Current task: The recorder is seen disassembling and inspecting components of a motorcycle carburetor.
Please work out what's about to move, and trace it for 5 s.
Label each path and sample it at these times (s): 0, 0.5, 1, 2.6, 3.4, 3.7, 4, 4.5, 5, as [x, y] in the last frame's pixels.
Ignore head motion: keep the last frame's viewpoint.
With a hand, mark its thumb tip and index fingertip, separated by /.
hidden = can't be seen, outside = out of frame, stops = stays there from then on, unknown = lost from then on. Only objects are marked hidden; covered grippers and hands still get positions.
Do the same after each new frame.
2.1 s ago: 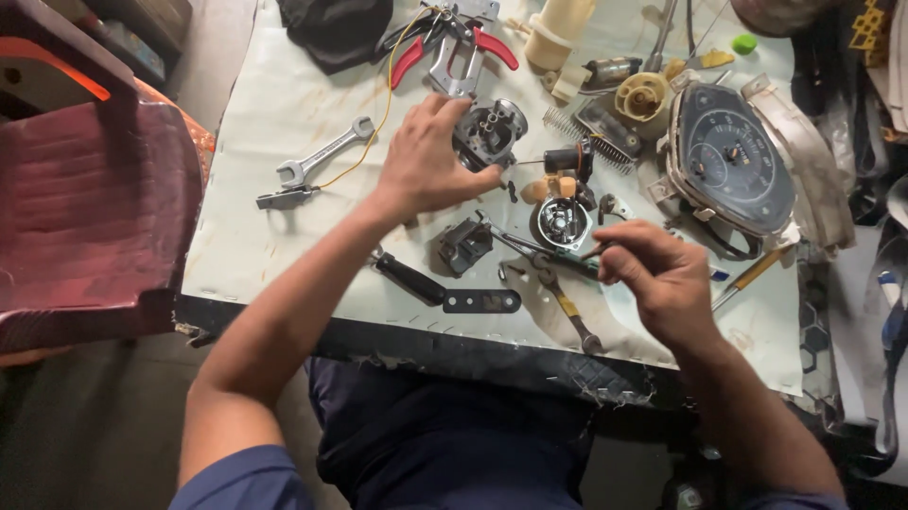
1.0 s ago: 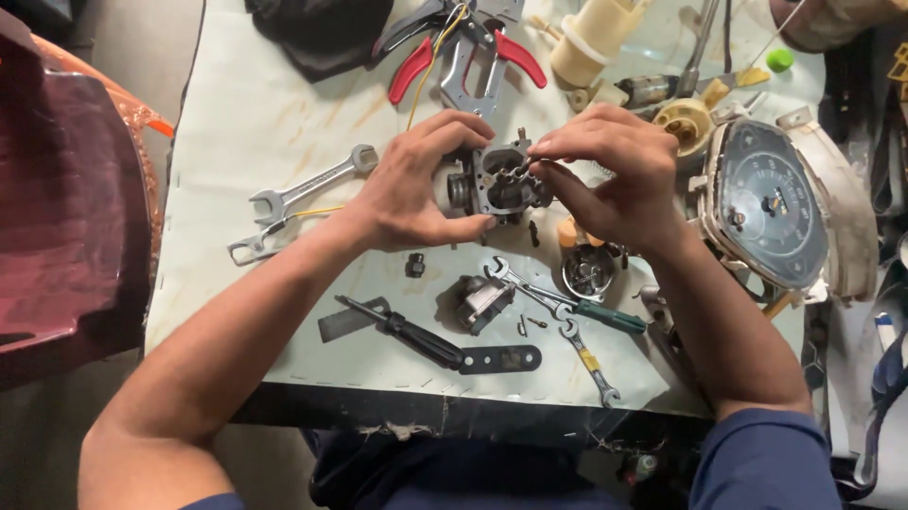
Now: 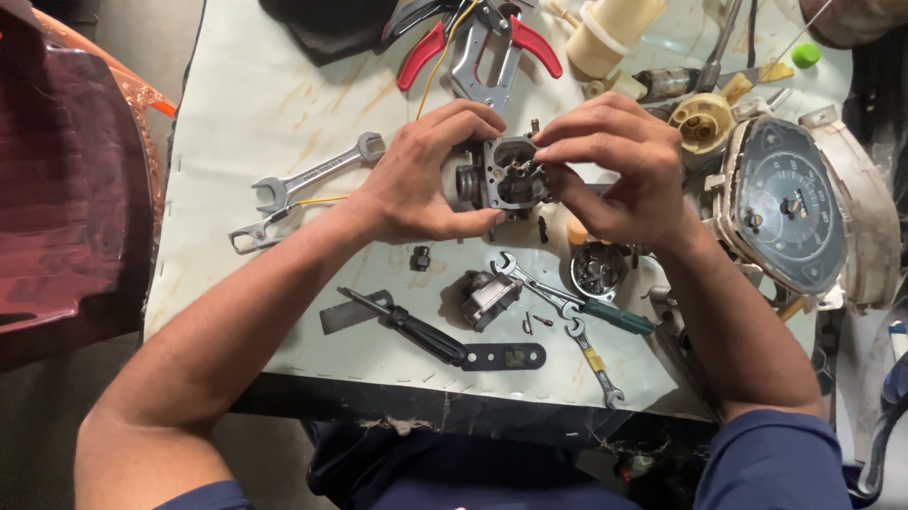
grey metal carburetor body: [506, 176] [515, 173] [510, 183] [515, 173] [515, 173] [515, 173] [515, 173] [519, 191] [509, 186]
small brass jet tube: [529, 167] [644, 100] [641, 206] hidden hidden hidden hidden hidden hidden
small brass jet: hidden hidden hidden hidden hidden hidden [671, 259] [663, 267] [531, 217]
right hand: [547, 170]/[540, 155] [664, 106]/[656, 90] [646, 200]/[655, 182] [771, 318]/[792, 302] [642, 264]/[652, 260] [637, 265]/[649, 260] [666, 270]/[677, 267] [676, 273]/[676, 266] [548, 207]/[546, 207]

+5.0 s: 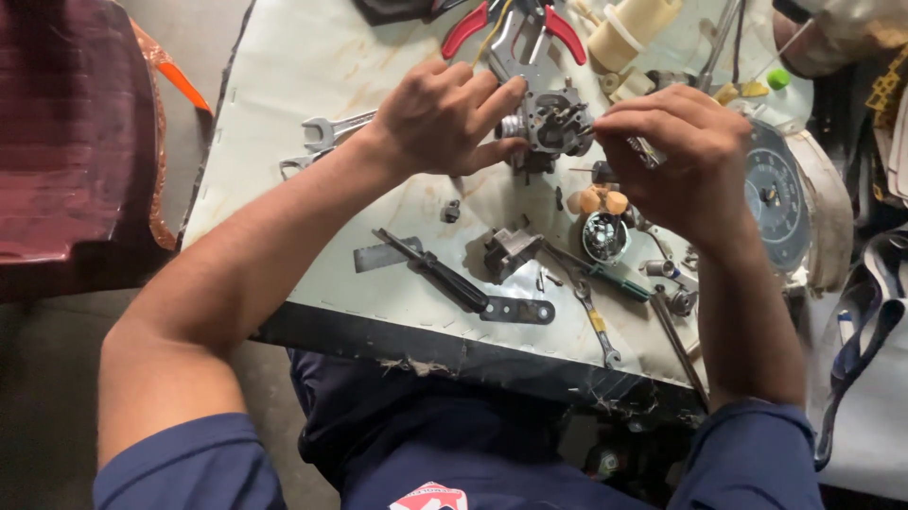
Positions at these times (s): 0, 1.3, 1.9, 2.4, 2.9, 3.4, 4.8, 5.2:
small brass jet: [586, 132] [557, 135] [560, 129] [562, 123] [564, 118] [553, 118] hidden hidden
left hand: [522, 146]/[512, 82] [524, 129]/[511, 73] [553, 134]/[547, 126] [545, 141]/[546, 137] [520, 83]/[511, 76] [519, 84]/[507, 82] unknown
right hand: [600, 126]/[604, 119] [570, 139]/[567, 131] [559, 148]/[562, 139] [561, 141]/[567, 129] [583, 112]/[583, 118] [572, 121]/[570, 117] [549, 399]/[522, 367] [461, 328]/[448, 294]

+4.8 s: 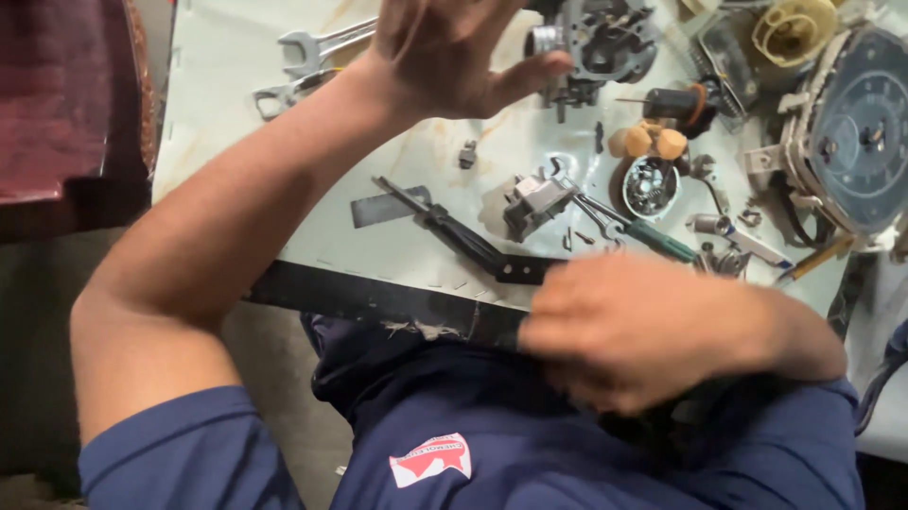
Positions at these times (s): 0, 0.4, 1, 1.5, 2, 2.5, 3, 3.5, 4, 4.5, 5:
grey metal carburetor body: [596, 42] [596, 42] [605, 60] [607, 65] [605, 70] [605, 70] [604, 72] [604, 73] [602, 78] stops
black-handled screwdriver: [445, 227] [430, 236] [732, 203] outside outside outside outside outside outside outside outside
right hand: [569, 381]/[543, 344] [476, 290]/[464, 253] [788, 236]/outside outside outside outside outside outside outside outside outside

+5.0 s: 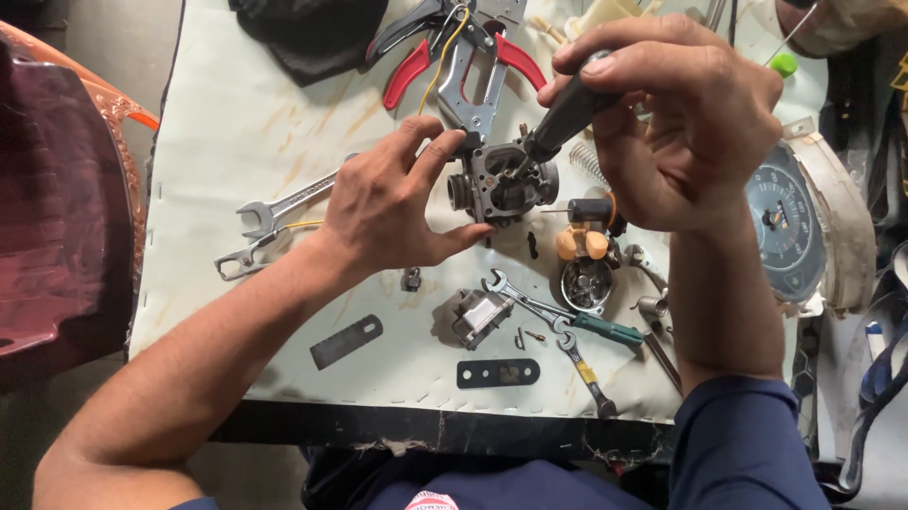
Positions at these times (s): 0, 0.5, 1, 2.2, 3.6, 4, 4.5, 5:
grey metal carburetor body: [504, 183] [502, 182] [503, 183] [503, 185] [449, 223] [408, 249] [384, 249] [383, 245]
black-handled screwdriver: [559, 123] [556, 131] [558, 132] [566, 134] [557, 158] [541, 202] [519, 181] [510, 177]
left hand: [485, 227]/[456, 134] [483, 228]/[456, 135] [483, 229]/[454, 135] [484, 229]/[456, 135] [446, 262]/[432, 188] [417, 283]/[392, 212] [399, 270]/[366, 212] [402, 261]/[363, 213]
right hand: [598, 91]/[601, 56] [585, 99]/[589, 84] [584, 100]/[592, 81] [549, 155]/[612, 66] [610, 150]/[638, 81] [614, 198]/[614, 145] [557, 184]/[535, 145] [543, 169]/[521, 145]

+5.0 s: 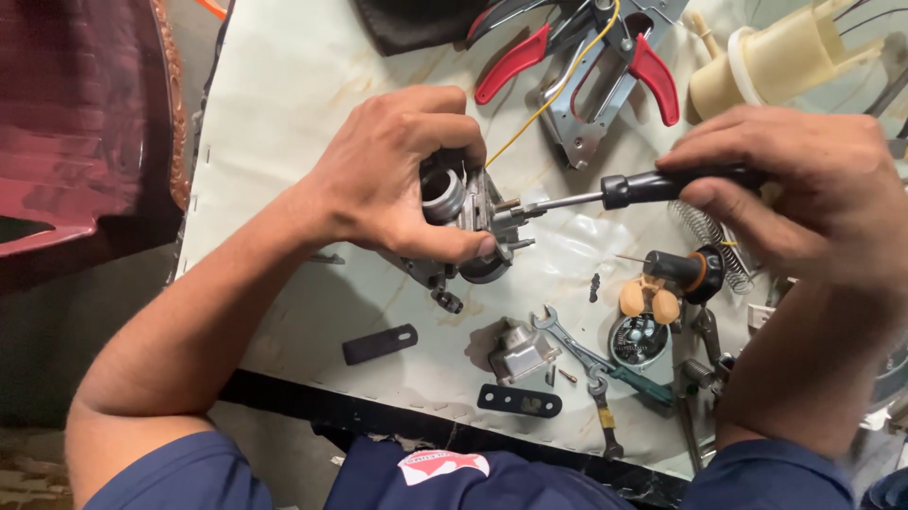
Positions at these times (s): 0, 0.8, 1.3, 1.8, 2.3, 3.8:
left hand: [479, 245]/[455, 169] [474, 255]/[454, 177] [473, 256]/[456, 178] [471, 257]/[455, 182] [472, 259]/[456, 185] [475, 263]/[457, 187]
right hand: [684, 196]/[673, 157] [665, 216]/[664, 150] [666, 225]/[660, 154] [654, 204]/[654, 159] [656, 228]/[644, 161] [649, 223]/[650, 166]

